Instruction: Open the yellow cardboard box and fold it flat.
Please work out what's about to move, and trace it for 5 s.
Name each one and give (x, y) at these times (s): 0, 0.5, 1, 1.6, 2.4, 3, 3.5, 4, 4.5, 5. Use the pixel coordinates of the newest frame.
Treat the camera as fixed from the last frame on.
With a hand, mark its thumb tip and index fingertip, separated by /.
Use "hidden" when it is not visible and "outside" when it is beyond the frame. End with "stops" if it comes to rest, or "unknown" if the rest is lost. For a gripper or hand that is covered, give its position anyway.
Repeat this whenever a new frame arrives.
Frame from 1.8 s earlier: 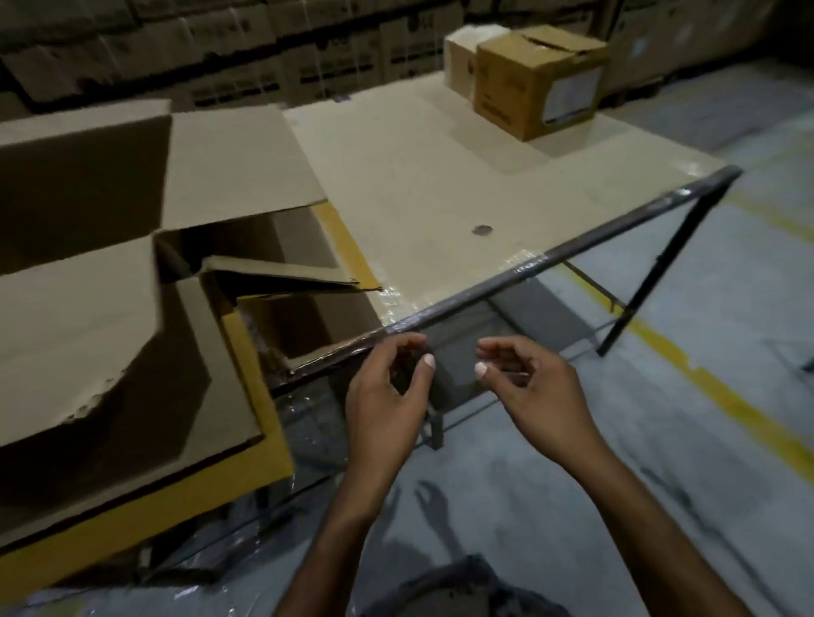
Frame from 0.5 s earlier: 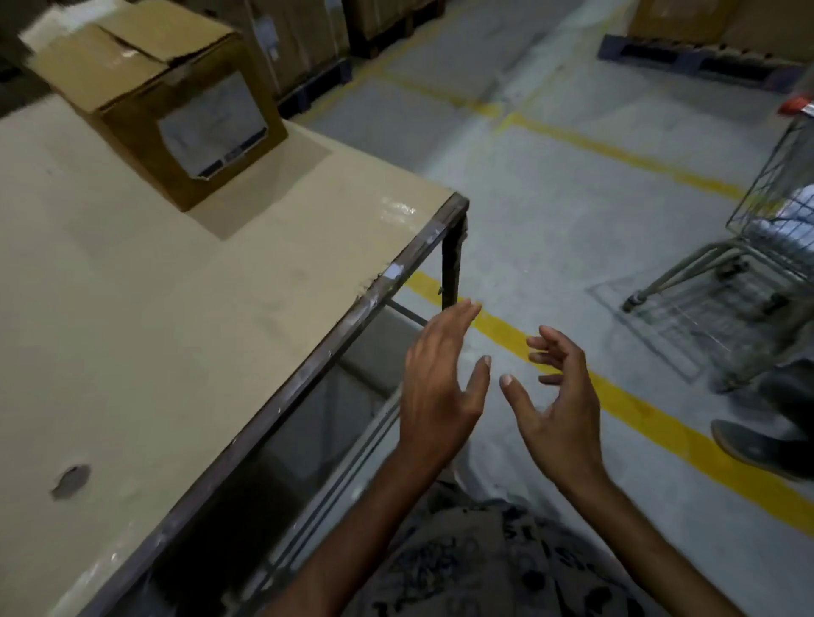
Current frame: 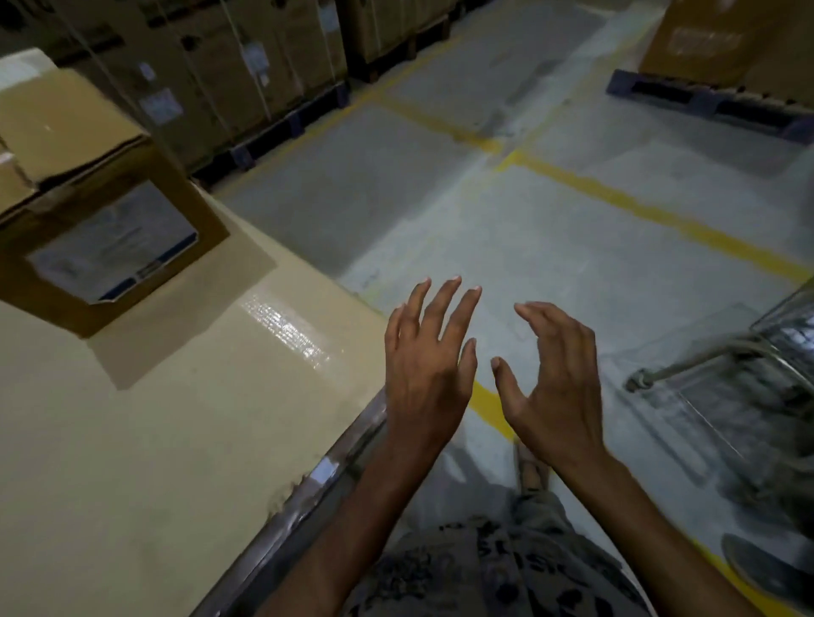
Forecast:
yellow cardboard box: (89, 204) (89, 204) (89, 204) (89, 204) (86, 193) (110, 226) outside (55, 364) outside outside
left hand: (466, 338)/(466, 286) (430, 183)/(404, 135) (342, 142)/(302, 106) (156, 109)/(116, 95) (100, 124)/(61, 123) (123, 172)/(82, 183) (190, 157)/(132, 159) (300, 270)/(240, 363) unknown
right hand: (504, 361)/(523, 310) (489, 174)/(475, 121) (373, 135)/(353, 91) (191, 116)/(163, 94) (54, 79)/(31, 68) (120, 103)/(84, 99) (147, 112)/(89, 94) (210, 178)/(131, 150) (248, 387)/(144, 329) outside

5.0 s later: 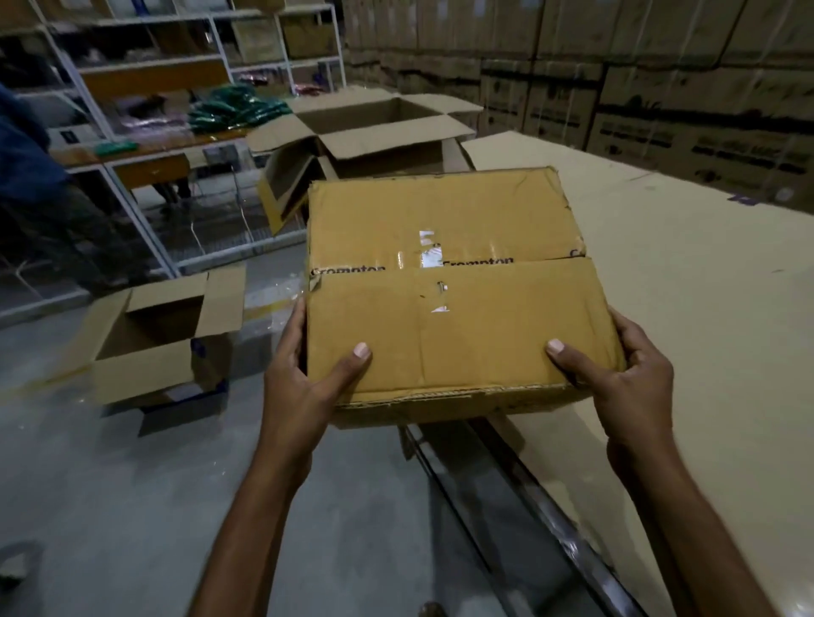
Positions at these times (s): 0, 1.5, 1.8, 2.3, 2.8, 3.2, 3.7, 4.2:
yellow cardboard box: (452, 295) (468, 253) (469, 258) (480, 256) (456, 259) (469, 270) (456, 258) (447, 257)
left hand: (370, 347)/(302, 289) (387, 199)/(383, 206) (395, 206)/(386, 212) (408, 204)/(417, 192) (394, 221)/(380, 201) (404, 204)/(404, 198) (399, 194)/(413, 191) (373, 204)/(394, 191)
right hand: (554, 343)/(599, 299) (507, 208)/(528, 204) (503, 221)/(534, 218) (472, 235)/(496, 261) (469, 217)/(510, 204) (483, 227)/(504, 251) (428, 230)/(468, 237) (416, 231)/(443, 245)

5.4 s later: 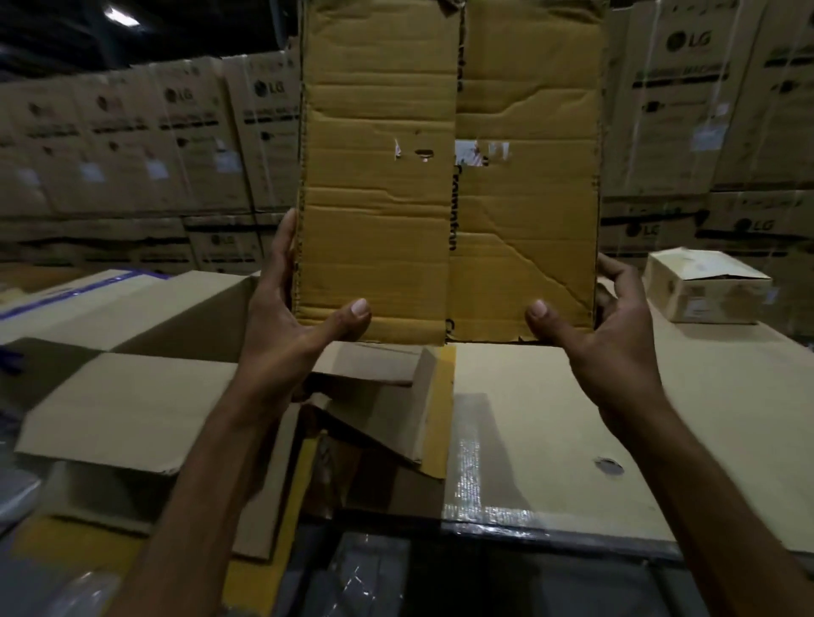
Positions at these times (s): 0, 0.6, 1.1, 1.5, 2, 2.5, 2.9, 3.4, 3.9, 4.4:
yellow cardboard box: (448, 172) (196, 174) (194, 241) (214, 300) (238, 334) (232, 336) (215, 331) (206, 328) (223, 328) (245, 329)
left hand: (372, 308)/(293, 208) (121, 250)/(86, 181) (116, 244)/(115, 217) (155, 285)/(172, 278) (192, 361)/(218, 343) (185, 339)/(204, 324) (165, 342)/(190, 297) (142, 320)/(142, 278) (160, 321)/(162, 304) (187, 329)/(201, 313)
right hand: (532, 301)/(589, 251) (270, 251)/(325, 218) (236, 234)/(283, 221) (252, 280)/(288, 280) (263, 370)/(291, 357) (254, 334)/(251, 342) (239, 320)/(229, 317) (213, 358)/(218, 355) (257, 305)/(259, 299) (318, 301)/(325, 290)

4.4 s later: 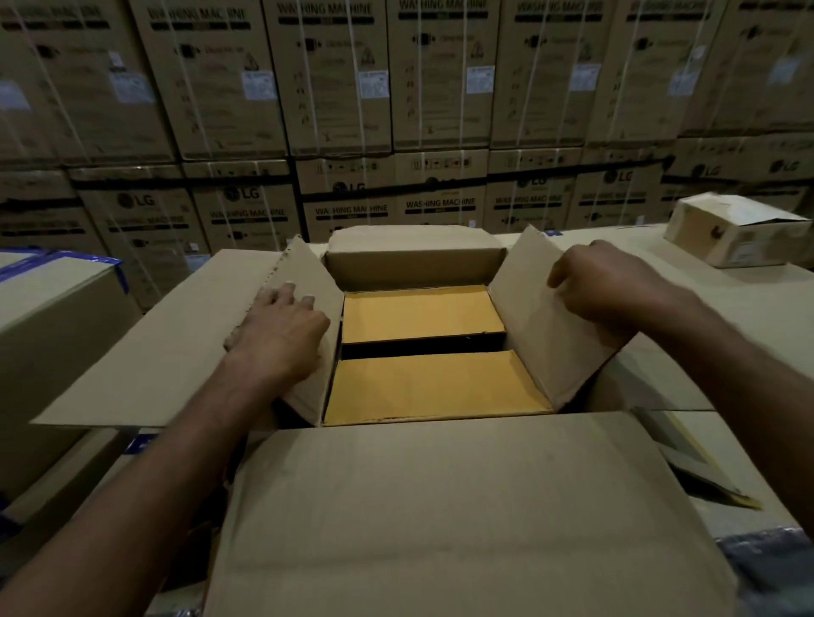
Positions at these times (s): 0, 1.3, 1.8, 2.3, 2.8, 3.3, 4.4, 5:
yellow cardboard box: (430, 343) (438, 344) (429, 345) (424, 341) (422, 355) (420, 365) (424, 346) (428, 343)
left hand: (323, 353)/(327, 324) (346, 240)/(374, 308) (377, 407)/(400, 375) (391, 396)/(406, 366) (397, 406)/(403, 375) (395, 412)/(380, 435) (366, 401)/(367, 361) (360, 386)/(350, 330)
right hand: (567, 292)/(553, 273) (518, 217)/(492, 302) (549, 402)/(487, 378) (499, 366)/(446, 344) (466, 282)/(441, 258) (447, 291)/(421, 229) (534, 383)/(496, 335) (473, 384)/(448, 372)

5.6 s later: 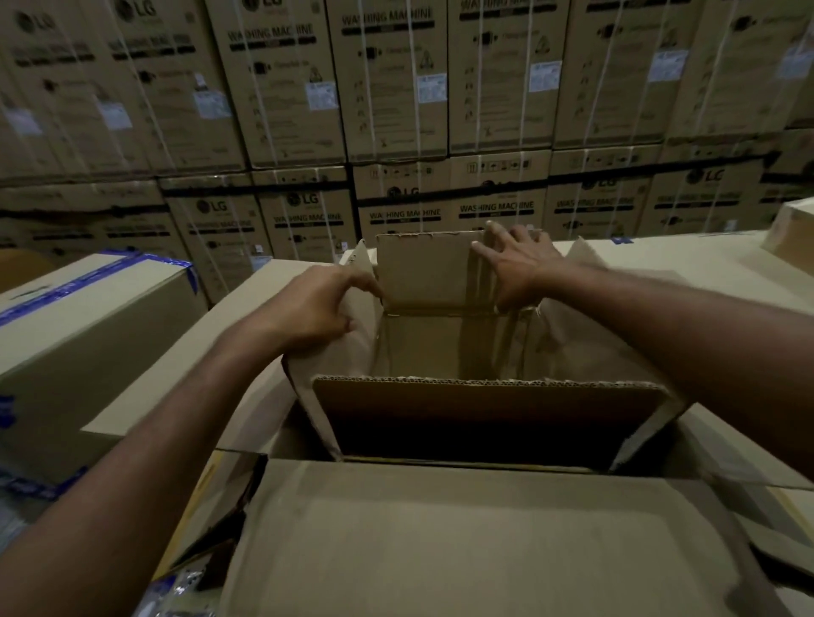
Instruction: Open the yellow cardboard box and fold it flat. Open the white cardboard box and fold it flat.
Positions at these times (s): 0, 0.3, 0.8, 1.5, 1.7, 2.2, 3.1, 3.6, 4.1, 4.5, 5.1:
yellow cardboard box: (464, 356) (471, 361) (471, 354) (475, 347) (474, 345) (465, 309) stops
left hand: (356, 322)/(382, 284) (409, 316)/(413, 292) (380, 312)/(410, 283) (406, 318)/(416, 287) (404, 327)/(414, 294) (396, 333)/(400, 309) outside outside outside outside outside
right hand: (499, 307)/(475, 238) (486, 339)/(469, 267) (506, 396)/(473, 352) (525, 342)/(514, 312) (541, 344)/(533, 313) (575, 369)/(570, 344) outside outside outside unknown

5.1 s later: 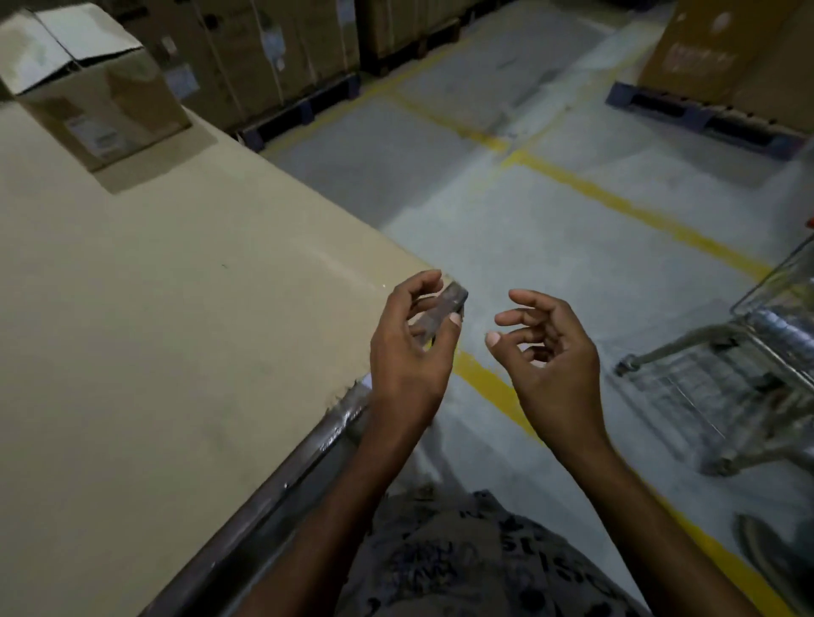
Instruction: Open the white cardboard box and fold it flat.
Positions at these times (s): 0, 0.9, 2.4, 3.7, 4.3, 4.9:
white cardboard box: (92, 89) (92, 89) (107, 80) (79, 87) (98, 104) (104, 100)
left hand: (457, 306)/(438, 267) (445, 96)/(417, 72) (95, 24)/(49, 32) (42, 46)/(25, 38) (118, 35)/(101, 34) (121, 42)/(83, 54)
right hand: (491, 325)/(509, 289) (468, 89)/(464, 64) (74, 13)/outside (89, 14)/outside (57, 32)/(65, 35) (98, 29)/(73, 35)

